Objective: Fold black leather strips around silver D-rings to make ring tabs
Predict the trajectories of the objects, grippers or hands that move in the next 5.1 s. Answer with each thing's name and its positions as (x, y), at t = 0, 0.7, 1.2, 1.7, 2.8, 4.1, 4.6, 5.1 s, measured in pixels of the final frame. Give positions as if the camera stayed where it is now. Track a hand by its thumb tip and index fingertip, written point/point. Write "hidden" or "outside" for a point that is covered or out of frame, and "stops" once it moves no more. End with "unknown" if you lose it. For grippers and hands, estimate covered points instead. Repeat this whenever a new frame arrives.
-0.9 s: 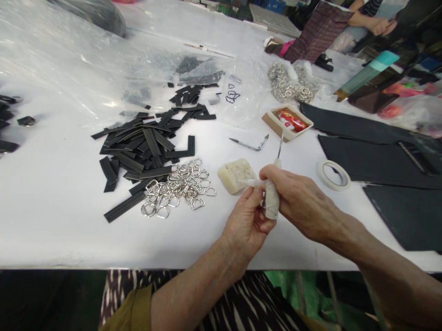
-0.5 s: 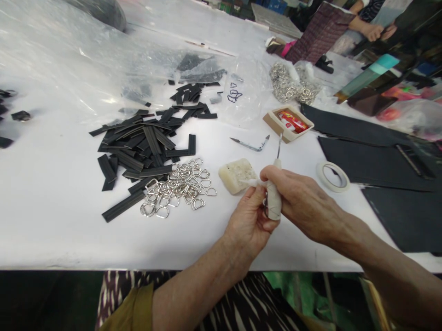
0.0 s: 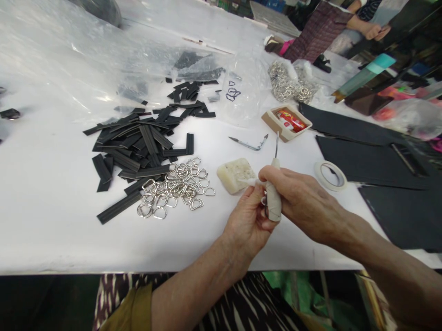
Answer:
small translucent glue cap: hidden hidden hidden hidden hidden (251, 221) (250, 221) (245, 214)
left hand: (264, 177)/(262, 191) (262, 176)/(261, 193) (261, 177)/(259, 194) (262, 179)/(259, 195) (260, 183)/(261, 191) (251, 221)/(250, 216) (251, 222)/(248, 216) (245, 215)/(240, 209)

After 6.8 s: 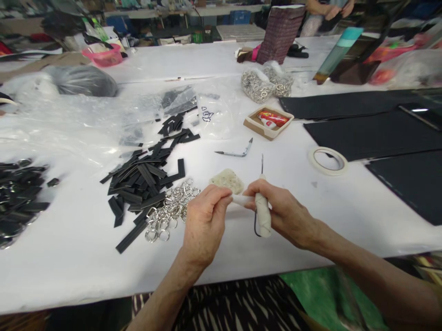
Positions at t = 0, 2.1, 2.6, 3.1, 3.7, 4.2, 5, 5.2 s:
awl with white wrapped handle: (262, 207) hidden (301, 111) (272, 158) (209, 259) (228, 249) (194, 233) (199, 236)
small white glue tube: (242, 200) (261, 111) (258, 113) stops
small translucent glue cap: (231, 197) hidden hidden (253, 106) stops
black leather strip: (131, 237) (131, 237) (131, 237) (131, 237) (136, 229) (129, 244) (171, 253) (175, 253)
right hand: (248, 203)/(249, 201) (260, 106)/(262, 104) (282, 105)/(288, 110) unknown

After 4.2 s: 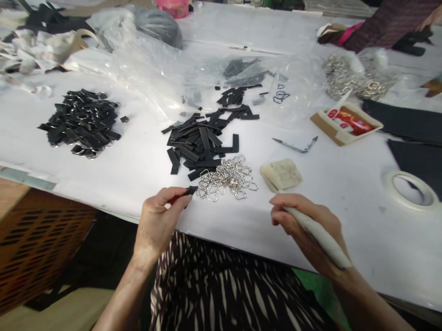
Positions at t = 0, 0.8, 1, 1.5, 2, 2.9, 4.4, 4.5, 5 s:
awl with white wrapped handle: (312, 232) (248, 205) (260, 209) (247, 221) (247, 219) (251, 243) (259, 209) (261, 209) (255, 207)
black leather strip: (189, 191) (222, 213) (225, 214) (226, 218) (224, 214) (221, 215) (228, 207) (228, 207) (224, 207)
silver D-ring: hidden (240, 192) (240, 196) (229, 202) (224, 202) (225, 210) (233, 212) hidden hidden
left hand: (191, 196)/(190, 195) (226, 213)/(228, 212) (228, 214)/(232, 212) (232, 216)/(233, 205) (229, 215)/(226, 191) (224, 204)/(224, 205) (232, 211)/(232, 207) (234, 211)/(234, 206) (232, 206)/(237, 205)
right hand: (273, 213)/(271, 208) (245, 197)/(237, 199) (248, 197)/(242, 198) (237, 212)/(233, 212) (238, 211)/(231, 215) (240, 230)/(233, 238) (235, 206)/(241, 200) stops

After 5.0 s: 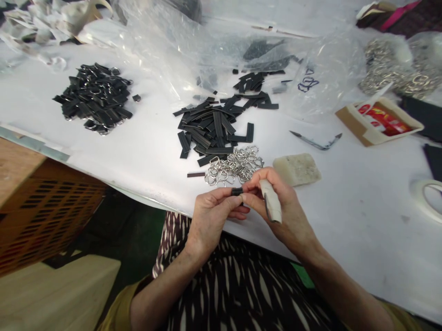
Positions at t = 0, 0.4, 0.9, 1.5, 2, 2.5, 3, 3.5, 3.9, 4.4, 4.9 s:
awl with white wrapped handle: (270, 199) (268, 199) (322, 201) (392, 208) outside (377, 184) (366, 182) (422, 192) (341, 193) (320, 190) (309, 189)
black leather strip: (237, 194) (236, 194) (235, 193) (237, 196) (241, 195) (254, 193) (254, 193) (255, 196) (249, 197) (248, 199) (243, 198)
silver D-ring: hidden hidden (240, 199) (243, 202) (246, 203) (260, 201) (260, 202) (260, 203) (255, 205) (254, 206) (249, 206)
left hand: (244, 195)/(248, 194) (243, 194)/(243, 199) (242, 193)/(241, 196) (244, 195)/(242, 197) (250, 197)/(242, 197) (264, 196)/(251, 192) (261, 195)/(253, 193) (262, 198)/(254, 196) (255, 199)/(253, 199) (255, 200)/(250, 200) (251, 198)/(245, 200)
right hand: (245, 193)/(251, 189) (246, 193)/(251, 191) (282, 188)/(283, 183) (342, 189)/(356, 184) (429, 171)/(421, 175) (336, 176)/(342, 179) (328, 175)/(334, 178) (357, 179)/(370, 180) (309, 191)/(312, 187) (290, 189)/(294, 187) (279, 190)/(283, 188)

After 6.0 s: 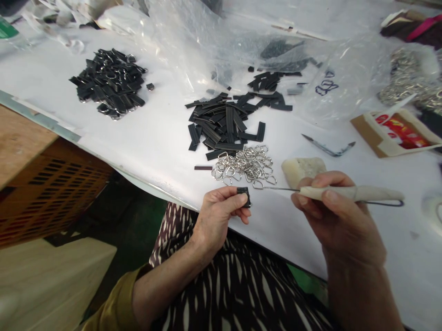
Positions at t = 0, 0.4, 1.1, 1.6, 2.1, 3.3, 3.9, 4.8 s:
awl with white wrapped handle: (345, 194) (343, 196) (336, 203) (323, 217) (321, 200) (298, 206) (263, 196) (262, 212)
black leather strip: (243, 196) (242, 196) (226, 193) (204, 202) (169, 170) (147, 112) stops
silver D-ring: (249, 204) (247, 205) (231, 200) (211, 209) (176, 175) (153, 116) stops
black leather strip: (193, 133) (193, 133) (193, 133) (193, 133) (193, 133) hidden (227, 198) (234, 207)
silver D-ring: hidden hidden hidden hidden hidden hidden (254, 182) (237, 198)
left hand: (250, 195)/(249, 200) (248, 196)/(248, 202) (230, 194)/(232, 200) (206, 203)/(206, 211) (169, 173)/(169, 172) unknown
right hand: (319, 190)/(320, 187) (314, 192)/(320, 187) (304, 199)/(312, 187) (290, 212)/(297, 198) (295, 195)/(295, 186) (281, 192)/(272, 186) (265, 193)/(252, 191) (246, 208)/(240, 203)

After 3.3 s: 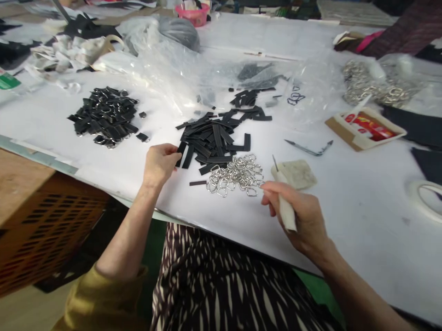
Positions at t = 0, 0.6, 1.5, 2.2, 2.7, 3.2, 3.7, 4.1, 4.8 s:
awl with white wrapped handle: (285, 207) (257, 202) (253, 217) (250, 235) (254, 217) (256, 211) stops
black leather strip: hidden (222, 209) (230, 217) (223, 209) (223, 205) (225, 205) stops
silver D-ring: hidden (246, 190) (229, 207) (224, 209) (225, 212) hidden hidden hidden hidden
right hand: (269, 195)/(261, 192) (257, 199)/(246, 199) (238, 216)/(232, 212) (236, 227)/(230, 236) (233, 212)/(238, 207) (234, 210)/(239, 202) (234, 208)/(237, 203) (235, 210)/(238, 205) (235, 210)/(239, 207)

